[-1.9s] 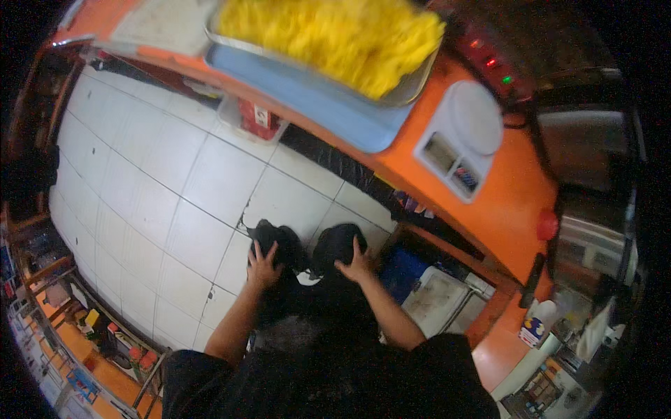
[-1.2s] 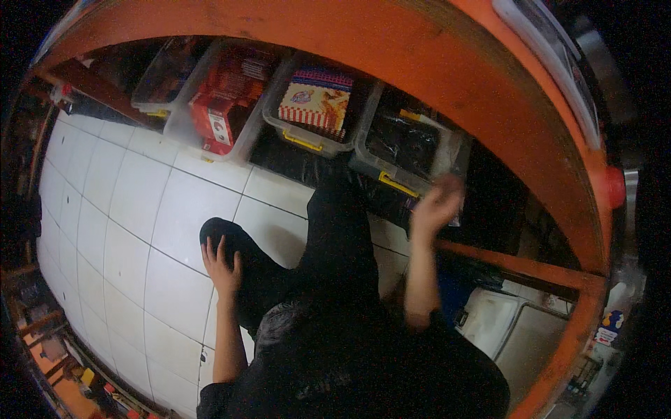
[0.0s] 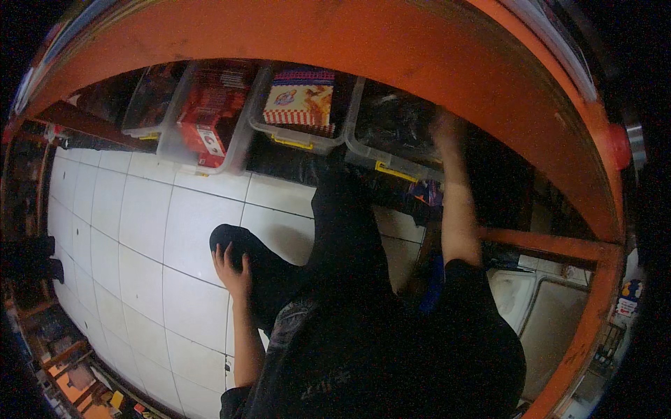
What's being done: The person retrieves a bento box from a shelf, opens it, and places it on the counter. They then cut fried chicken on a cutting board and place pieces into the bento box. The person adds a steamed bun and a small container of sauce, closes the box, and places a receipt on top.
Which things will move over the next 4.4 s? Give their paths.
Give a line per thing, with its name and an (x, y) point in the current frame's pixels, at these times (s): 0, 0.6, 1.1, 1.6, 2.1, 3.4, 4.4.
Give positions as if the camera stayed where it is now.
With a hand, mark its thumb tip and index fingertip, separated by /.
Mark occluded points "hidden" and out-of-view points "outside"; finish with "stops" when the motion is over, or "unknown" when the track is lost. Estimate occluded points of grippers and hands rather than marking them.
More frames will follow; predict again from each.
black compartment tray: hidden hidden hidden hidden (294, 271) (316, 269) (247, 260)
stack of black trays: hidden hidden hidden (404, 156) (325, 268) (345, 257) (478, 146)
clear plastic bag of black items: (402, 126) (418, 128) (407, 134) stops
left hand: (243, 256)/(230, 245) (243, 255)/(231, 244) (243, 254)/(230, 242) (266, 232)/(258, 212) (289, 271)/(313, 251) (328, 283)/(289, 209) (208, 249)/(232, 233)
right hand: (435, 121)/(442, 103) (459, 115)/(468, 105) (484, 119)/(490, 115) (465, 160)/(468, 152) (328, 209)/(324, 200) (330, 217)/(332, 211) (519, 158)/(528, 157)

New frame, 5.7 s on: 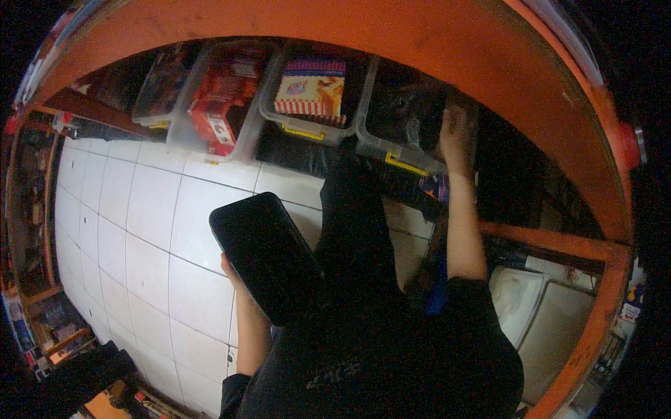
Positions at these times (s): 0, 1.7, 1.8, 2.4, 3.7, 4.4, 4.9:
black compartment tray: hidden (271, 258) (271, 258) (273, 259) (274, 264) (280, 272) (280, 263)
right hand: (442, 111)/(453, 108) (436, 123)/(446, 117) (436, 122)/(446, 117) (432, 130)/(444, 127) (395, 99)/(400, 82) (369, 123)/(371, 111) (418, 107)/(427, 89)

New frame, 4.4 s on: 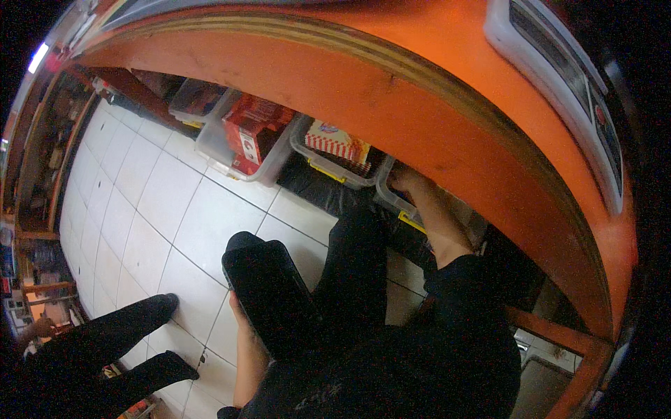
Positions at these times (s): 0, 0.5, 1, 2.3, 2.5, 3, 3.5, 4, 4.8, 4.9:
black compartment tray: (273, 297) (275, 289) (240, 277) (266, 235) (275, 240) (182, 226) (248, 246) (232, 229) stops
blue and orange cardboard bento box: hidden (428, 184) (370, 239) (290, 235) (299, 255) (269, 239) (302, 267) (298, 243) (316, 233) (314, 235)
left hand: (229, 287)/(249, 270) (229, 279)/(250, 262) (194, 268)/(216, 246) (257, 279)/(260, 258) (263, 285)/(266, 259) (182, 252)/(195, 237) (232, 295)/(237, 274) (253, 260)/(233, 241) (247, 253)/(252, 261) (248, 254)/(253, 258)
right hand: (393, 173)/(398, 161) (442, 171)/(455, 154) (422, 241)/(430, 214) (323, 217)/(334, 185) (322, 226)/(333, 186) (357, 241)/(359, 217) (337, 225)/(340, 206) (352, 219)/(358, 199) (379, 210)/(383, 200) (377, 211)/(381, 200)

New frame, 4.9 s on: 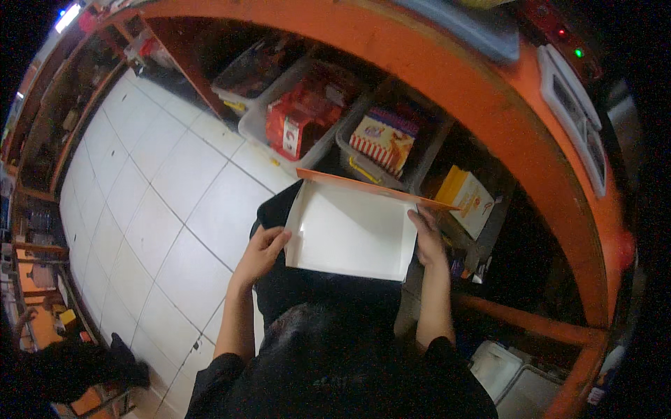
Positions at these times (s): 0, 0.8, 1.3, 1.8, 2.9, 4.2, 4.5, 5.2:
black compartment tray: (277, 212) (333, 236) (334, 249) (323, 233) (317, 246) (347, 245) (352, 241) (337, 237)
blue and orange cardboard bento box: (352, 225) (339, 187) (335, 217) (337, 217) (326, 213) (353, 227) (359, 223) (340, 210)
left hand: (290, 233)/(290, 240) (300, 245)/(303, 226) (306, 249)/(309, 235) (304, 239)/(291, 225) (277, 240)/(268, 226) (286, 259)/(290, 228) (290, 262)/(296, 237) (283, 250)/(288, 232)
right hand: (409, 211)/(409, 204) (380, 218)/(384, 209) (388, 230)/(388, 217) (374, 237)/(377, 220) (360, 244)/(375, 217) (390, 234)/(402, 210) (396, 231)/(414, 213) (377, 233)/(392, 212)

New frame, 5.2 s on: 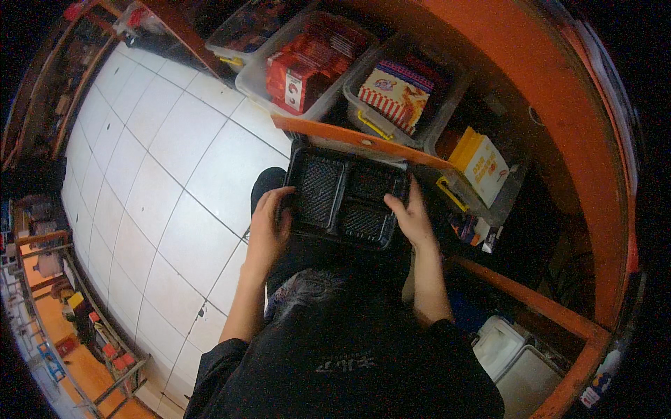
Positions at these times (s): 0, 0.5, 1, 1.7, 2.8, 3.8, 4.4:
black compartment tray: (345, 197) (344, 199) (321, 186) (315, 187) (337, 194) (340, 194) (313, 221)
blue and orange cardboard bento box: (348, 168) (350, 161) (316, 146) (307, 147) (337, 153) (337, 146) (307, 167)
left hand: (286, 212)/(291, 191) (294, 213)/(284, 182) (276, 200)/(272, 189) (268, 201)/(263, 191) (279, 201)/(279, 190) (267, 224)/(260, 192) (244, 226)/(249, 215)
right hand: (388, 193)/(404, 171) (386, 192)/(401, 175) (379, 213)/(388, 176) (379, 213)/(374, 191) (387, 197)/(393, 183) (404, 205)/(418, 176) (370, 223)/(383, 203)

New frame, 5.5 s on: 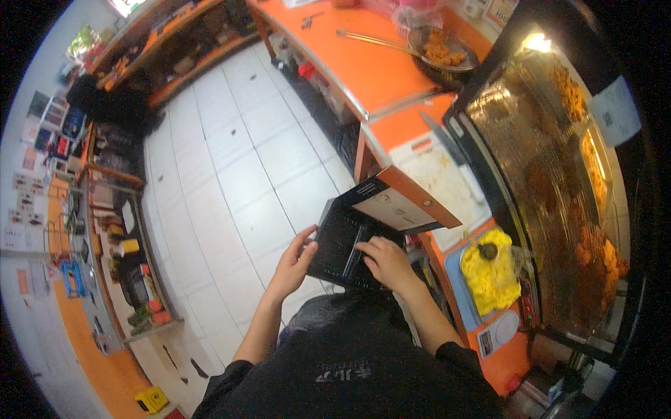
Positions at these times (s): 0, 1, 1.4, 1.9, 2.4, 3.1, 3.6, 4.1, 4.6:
black compartment tray: (353, 246) (269, 67) (329, 71) (352, 68) (357, 63) stops
blue and orange cardboard bento box: (377, 218) (258, 34) (333, 43) (361, 49) (367, 45) stops
clear plastic glove: (523, 262) (523, 262) (523, 262) (523, 262) (523, 262) (513, 276) (542, 250) (522, 220) (514, 235)
left hand: (314, 245)/(315, 227) (255, 75)/(253, 67) (307, 72)/(310, 70) (326, 71)/(329, 64) (300, 77)/(302, 70) (402, 152)/(407, 147) (480, 214)/(490, 207) (478, 238)/(483, 235) (468, 249)/(476, 247)
right hand: (366, 259)/(358, 245) (287, 79)/(289, 84) (338, 80)/(340, 88) (336, 82)/(343, 81) (369, 184)/(373, 186) (495, 286)/(496, 283) (509, 253)/(520, 247) (505, 245)/(504, 226) (505, 265)/(500, 234)

